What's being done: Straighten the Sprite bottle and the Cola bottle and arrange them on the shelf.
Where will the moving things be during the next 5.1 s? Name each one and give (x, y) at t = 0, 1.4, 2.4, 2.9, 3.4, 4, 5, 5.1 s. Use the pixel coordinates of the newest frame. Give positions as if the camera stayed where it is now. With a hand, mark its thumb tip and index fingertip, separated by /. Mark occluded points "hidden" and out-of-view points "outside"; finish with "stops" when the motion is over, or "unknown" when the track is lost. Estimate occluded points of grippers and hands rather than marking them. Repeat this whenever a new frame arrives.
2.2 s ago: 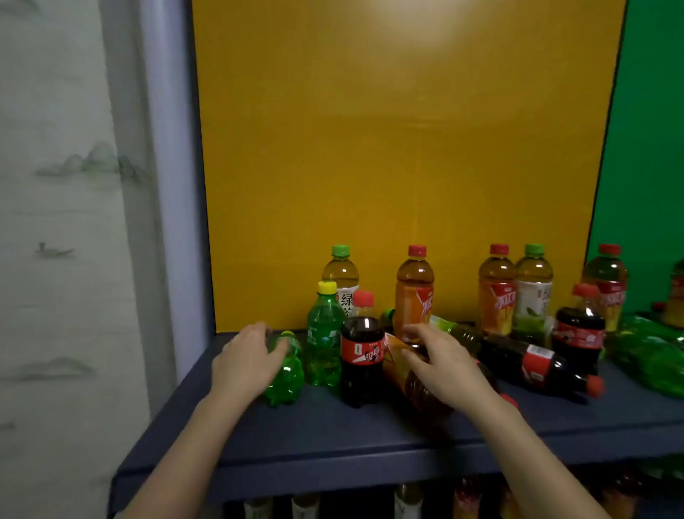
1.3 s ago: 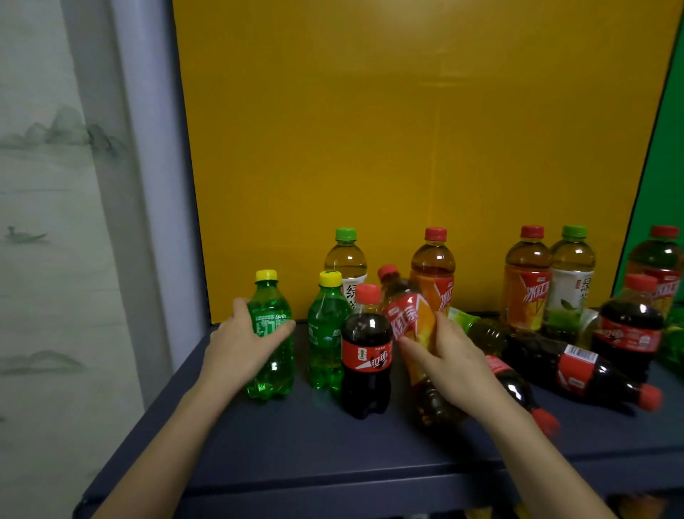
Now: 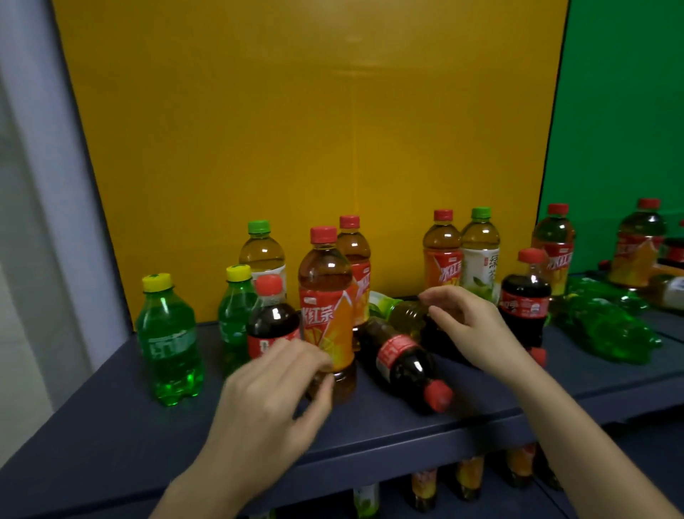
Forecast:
small red-capped cola bottle: (402, 362) (407, 310) (377, 315) stops
green-capped green tea bottle: (395, 311) (383, 260) (392, 271) stops
small red-capped cola bottle: (460, 344) (460, 344) (460, 344) (460, 344) (487, 350) (484, 347) (459, 302) (462, 302)
green-capped green tea bottle: hidden (556, 310) (556, 310) (556, 310) (522, 301) (509, 299) (521, 266) (520, 266)
left hand: (331, 373)/(331, 364) (430, 315)/(400, 283) (419, 326)/(378, 285) (480, 363)/(483, 315) (489, 353)/(506, 312) (494, 355)/(499, 313) (494, 302)/(450, 282) (499, 303)/(450, 282)
right hand: (427, 306)/(416, 294) (369, 283)/(380, 275) (417, 287)/(416, 259) (571, 306)/(562, 304) (543, 296)/(504, 280) (522, 296)/(489, 287) (519, 252)/(516, 227) (520, 252)/(517, 227)

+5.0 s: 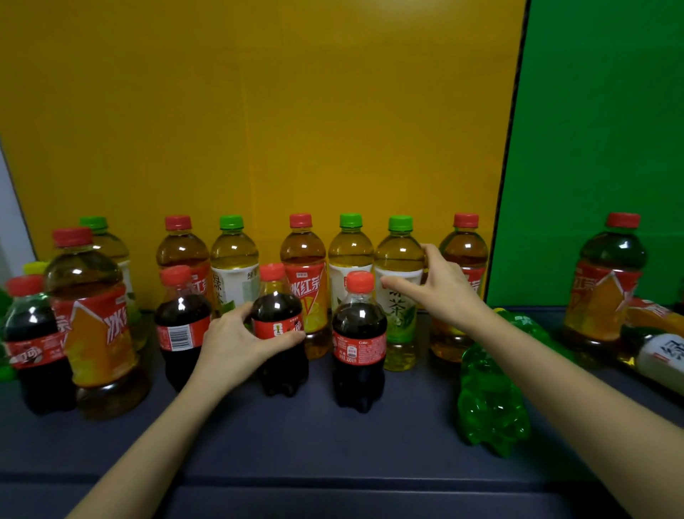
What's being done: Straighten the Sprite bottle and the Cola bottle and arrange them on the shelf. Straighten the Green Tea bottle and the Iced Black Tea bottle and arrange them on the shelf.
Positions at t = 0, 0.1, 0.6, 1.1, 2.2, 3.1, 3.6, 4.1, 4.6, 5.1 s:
green-capped green tea bottle: (400, 293) (399, 294) (398, 278) stops
small green Sprite bottle: (492, 398) (492, 398) (492, 398) (492, 398) (477, 356) (446, 352) stops
small green Sprite bottle: (531, 332) (531, 332) (531, 332) (531, 332) (525, 313) (521, 319) stops
green-capped green tea bottle: (660, 357) (660, 357) (660, 357) (660, 357) (660, 357) (660, 357) (660, 357) (660, 357) outside outside
red-capped iced black tea bottle: (654, 317) (654, 317) (654, 317) (654, 317) (654, 317) (654, 317) (654, 317) (654, 317) (671, 341) outside
left hand: (310, 338)/(282, 303) (312, 339)/(282, 304) (279, 344)/(256, 300) (462, 361)/(436, 368) (524, 351)/(469, 327) (513, 371)/(446, 306) outside outside/(631, 333) outside/(631, 343) outside/(659, 326)
right hand: (383, 276)/(409, 242) (384, 276)/(412, 242) (424, 291)/(424, 261) (575, 320)/(565, 323) (508, 317)/(535, 280) (528, 347)/(538, 301) outside outside (658, 331)/(662, 327) (682, 322)/(676, 329)

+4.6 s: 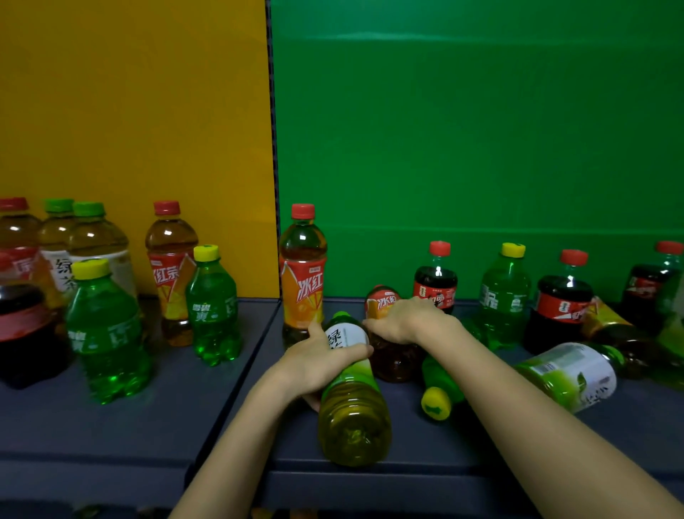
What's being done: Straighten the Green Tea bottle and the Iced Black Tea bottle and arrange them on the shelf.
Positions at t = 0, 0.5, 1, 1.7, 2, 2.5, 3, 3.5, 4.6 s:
green-capped green tea bottle: (351, 385) (332, 376) (299, 324) (292, 313) stops
red-capped iced black tea bottle: (389, 332) (385, 325) (398, 257) (370, 292) stops
small green Sprite bottle: (444, 383) (444, 383) (444, 383) (444, 383) (444, 383) (463, 366) (453, 360) (440, 331) (436, 326)
green-capped green tea bottle: (566, 378) (566, 378) (566, 378) (566, 378) (566, 378) (549, 386) (551, 389) (555, 368) (519, 319)
left hand: (372, 346)/(328, 331) (353, 347)/(321, 314) (330, 330)/(289, 277) (318, 333)/(280, 280) (308, 339)/(273, 293) (488, 393)/(450, 325) (481, 395)/(449, 341) (465, 344)/(442, 310) (458, 326)/(436, 290)
right hand: (359, 320)/(394, 318) (368, 312)/(387, 320) (365, 285)/(394, 257) (344, 327)/(379, 284) (394, 307)/(409, 272) (603, 401)/(560, 344) (606, 417)/(569, 354) (610, 393)/(575, 336) (503, 304)/(459, 224)

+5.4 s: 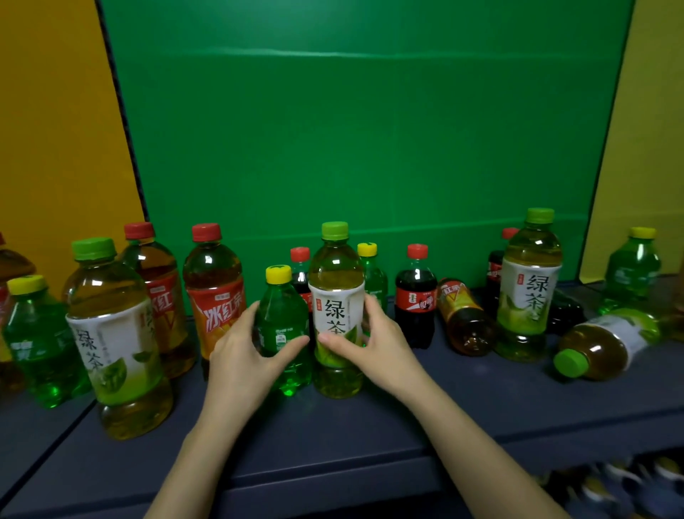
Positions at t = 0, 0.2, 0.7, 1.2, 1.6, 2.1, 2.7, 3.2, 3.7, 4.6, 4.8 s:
red-capped iced black tea bottle: (464, 316) (464, 316) (464, 316) (463, 318) (455, 321) (465, 276) (471, 279) stops
small red-capped cola bottle: (564, 310) (564, 310) (564, 310) (557, 300) (546, 302) (557, 270) (552, 281) stops
green-capped green tea bottle: (529, 285) (529, 285) (529, 285) (529, 285) (529, 285) (529, 285) (529, 285) (529, 285) (530, 285) (529, 319) (478, 380)
green-capped green tea bottle: (611, 344) (611, 344) (611, 344) (611, 344) (611, 344) (611, 344) (611, 344) (611, 344) (632, 319) (637, 308) (582, 325)
left hand: (308, 338)/(271, 297) (294, 334)/(263, 307) (482, 310)/(465, 303) (489, 303)/(455, 308) (487, 300)/(450, 310) (488, 285)/(447, 280) (502, 304)/(447, 272) (525, 315)/(503, 282) (570, 295)/(524, 268) (594, 326)/(533, 305) (546, 384)/(489, 359)
right hand: (317, 337)/(339, 290) (387, 339)/(390, 302) (638, 331)/(622, 321) (555, 285)/(568, 296) (527, 293)/(529, 299) (541, 281)/(563, 258) (541, 299)/(559, 270) (646, 335)/(603, 310) (664, 352)/(620, 310) (647, 323)/(610, 285) (602, 349)/(556, 301)

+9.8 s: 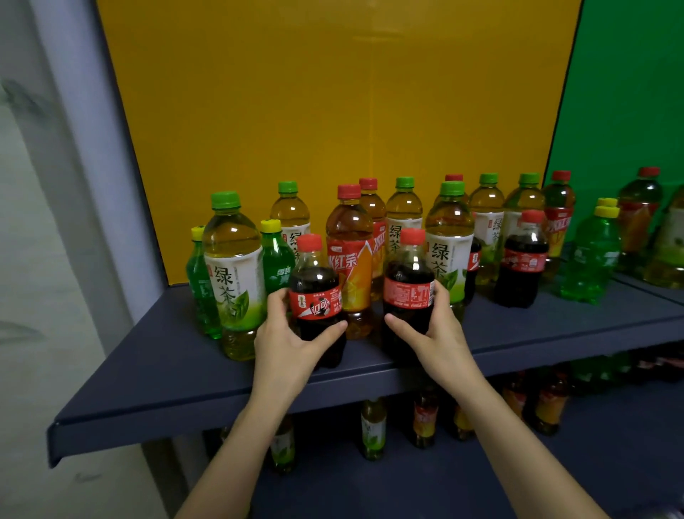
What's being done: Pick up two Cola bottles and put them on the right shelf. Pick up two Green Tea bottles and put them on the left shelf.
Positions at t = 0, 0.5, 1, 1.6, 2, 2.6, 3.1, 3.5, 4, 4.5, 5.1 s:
small red-capped cola bottle: (408, 294) (627, 313) outside outside outside outside outside outside outside outside hidden
green-capped green tea bottle: (671, 238) (671, 238) (671, 238) (671, 238) (671, 238) (671, 238) (671, 238) (671, 238) (671, 238) (665, 234) outside
small red-capped cola bottle: (315, 302) (488, 292) outside outside outside outside outside outside stops
left hand: (346, 325)/(304, 285) (522, 330)/(476, 278) outside outside outside outside outside outside outside outside/(670, 235) outside
right hand: (383, 315)/(414, 275) (591, 334)/(640, 296) outside outside outside outside outside outside outside outside outside

